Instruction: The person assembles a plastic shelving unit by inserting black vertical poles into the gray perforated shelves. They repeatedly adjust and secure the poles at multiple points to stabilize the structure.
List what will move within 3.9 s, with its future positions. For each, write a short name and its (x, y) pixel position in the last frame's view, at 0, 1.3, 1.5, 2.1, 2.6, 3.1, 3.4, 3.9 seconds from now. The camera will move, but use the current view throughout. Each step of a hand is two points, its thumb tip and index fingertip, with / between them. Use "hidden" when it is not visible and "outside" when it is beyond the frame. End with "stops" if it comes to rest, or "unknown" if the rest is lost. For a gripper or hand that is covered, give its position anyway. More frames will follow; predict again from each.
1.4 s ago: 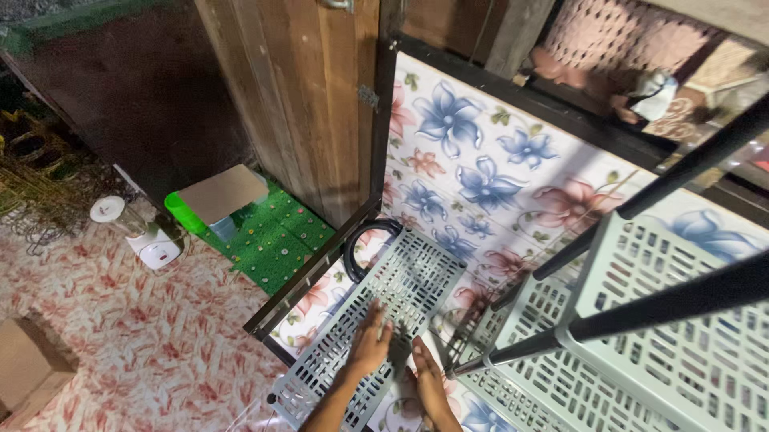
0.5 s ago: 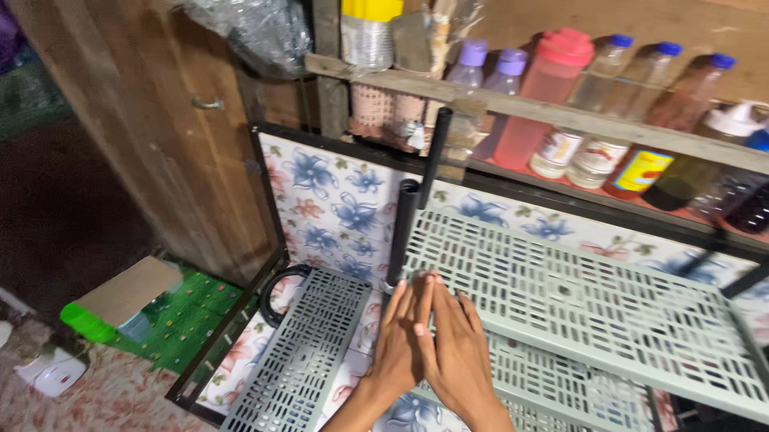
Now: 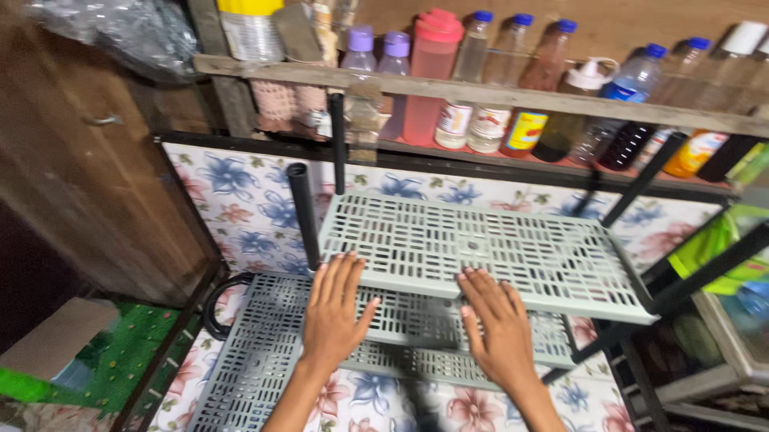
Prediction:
black plastic pole: (714, 268) (714, 268) (714, 268) (714, 268) (712, 265) (738, 271) (724, 265) (741, 262)
left hand: (376, 298)/(357, 257) (438, 309)/(405, 267) (495, 328)/(466, 278) (639, 362)/(625, 294) (673, 312)/(653, 294) (675, 323)/(656, 307) (671, 320)/(661, 297) (683, 323)/(661, 294)
right hand: (466, 309)/(462, 276) (588, 313)/(604, 286) (587, 312)/(606, 285) (718, 325)/(702, 305) (751, 273)/(761, 250) outside/(753, 232) (749, 202)/(733, 241) (756, 207)/(742, 226)

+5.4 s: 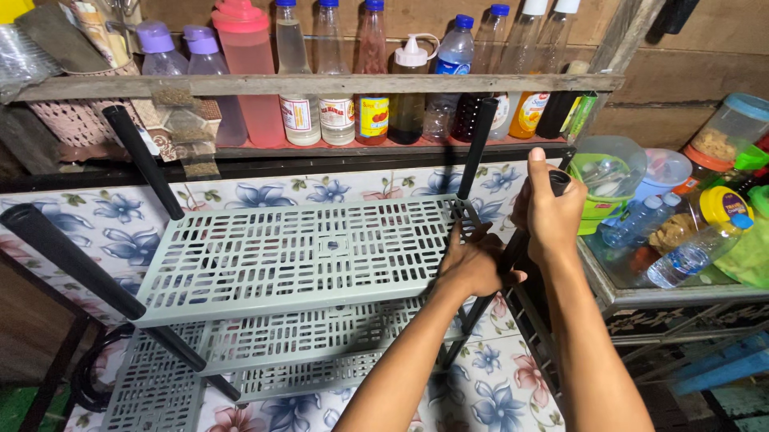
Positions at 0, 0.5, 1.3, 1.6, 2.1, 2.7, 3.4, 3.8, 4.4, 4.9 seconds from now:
left hand: (527, 277)/(506, 253) (527, 278)/(507, 260) (530, 278)/(506, 251) (528, 279)/(502, 252) (525, 277)/(514, 239) (521, 275)/(515, 238) (523, 275)/(513, 245) stops
right hand: (538, 155)/(536, 191) (542, 166)/(541, 179) (535, 152)/(538, 186) (539, 156)/(543, 193) (542, 155)/(536, 185) (534, 155)/(531, 179) (540, 143)/(533, 180) (536, 152)/(533, 162) (541, 146)/(536, 186) (539, 158)/(540, 164)

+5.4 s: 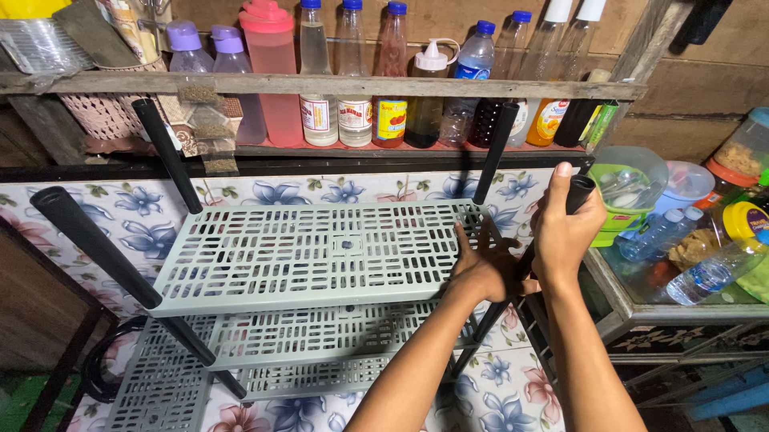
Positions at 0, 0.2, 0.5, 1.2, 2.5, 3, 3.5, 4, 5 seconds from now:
left hand: (541, 289)/(529, 263) (542, 290)/(531, 262) (539, 292)/(523, 263) (540, 290)/(530, 266) (537, 290)/(517, 263) (536, 289)/(525, 267) (536, 289)/(528, 261) (516, 286)/(517, 264) (511, 285)/(520, 265)
right hand: (565, 169)/(554, 196) (561, 159)/(551, 197) (561, 161)/(558, 195) (569, 159)/(556, 201) (600, 179)/(566, 184) (594, 184)/(564, 181) (579, 190)/(570, 185) (576, 190)/(571, 190) (584, 192)/(562, 195)

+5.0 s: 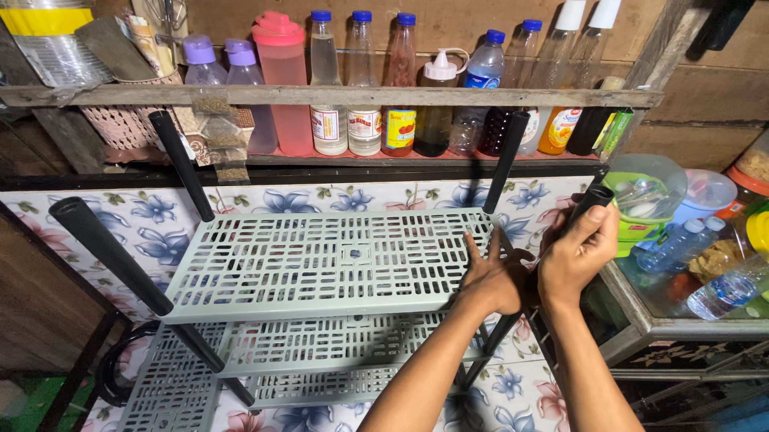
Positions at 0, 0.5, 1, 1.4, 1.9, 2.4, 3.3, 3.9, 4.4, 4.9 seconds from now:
left hand: (522, 297)/(531, 277) (538, 302)/(536, 274) (543, 301)/(533, 274) (541, 297)/(537, 274) (547, 303)/(534, 268) (549, 301)/(539, 270) (548, 299)/(535, 281) (547, 295)/(531, 279) (550, 297)/(539, 263) (550, 297)/(536, 265)
right hand: (596, 206)/(573, 208) (572, 204)/(596, 213) (593, 208)/(570, 208) (568, 211)/(601, 215) (584, 216)/(571, 208) (570, 220)/(596, 214) (572, 226)/(591, 217) (570, 223)/(586, 212) (581, 227)/(589, 214) (562, 227)/(588, 211)

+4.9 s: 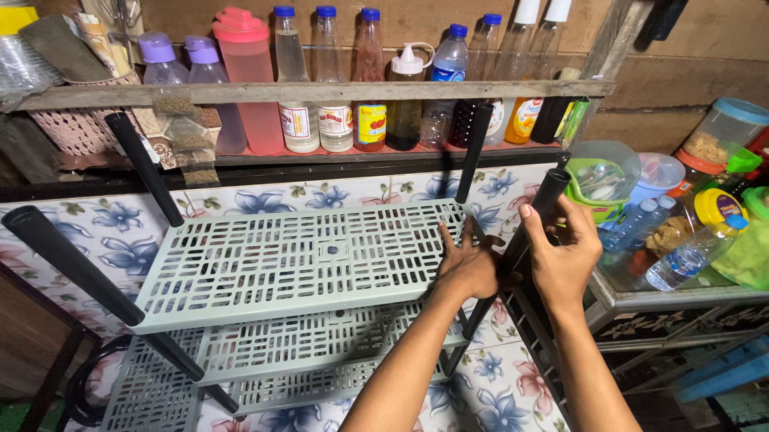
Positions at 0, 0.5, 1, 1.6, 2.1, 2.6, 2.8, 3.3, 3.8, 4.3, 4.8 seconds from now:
black plastic pole: (529, 223) (528, 223) (528, 227) (527, 227) (543, 219) (537, 230) (497, 234) (322, 288) (128, 401) outside outside
left hand: (519, 277)/(505, 248) (517, 278)/(500, 249) (519, 282)/(501, 261) (503, 288)/(501, 266) (517, 273)/(509, 256) (473, 244)/(463, 208) (429, 237)/(425, 213) (239, 332)/(218, 307) outside outside outside
right hand: (524, 209)/(547, 193) (529, 210)/(547, 199) (536, 214)/(548, 193) (526, 212)/(541, 197) (562, 210)/(629, 159) (583, 235)/(617, 213) (550, 252)/(572, 225) (368, 300)/(387, 257) (148, 408)/(156, 352) outside/(57, 407) outside/(55, 409)

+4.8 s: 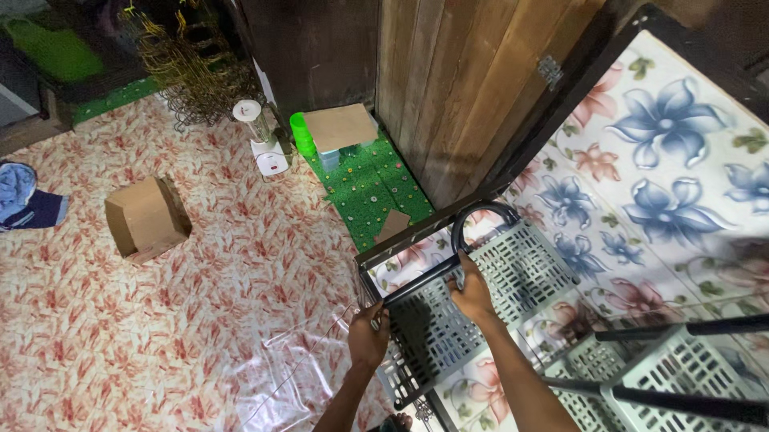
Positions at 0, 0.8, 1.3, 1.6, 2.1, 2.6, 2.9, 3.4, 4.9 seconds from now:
black plastic pole: (697, 404) (697, 404) (697, 404) (697, 404) (697, 404) (697, 404) (697, 404) (697, 404) outside
left hand: (385, 311)/(381, 299) (390, 317)/(383, 297) (405, 327)/(399, 310) (532, 395)/(534, 372) outside outside outside outside outside
right hand: (451, 277)/(462, 248) (434, 283)/(446, 257) (474, 342)/(487, 317) outside/(602, 407) outside outside outside outside outside

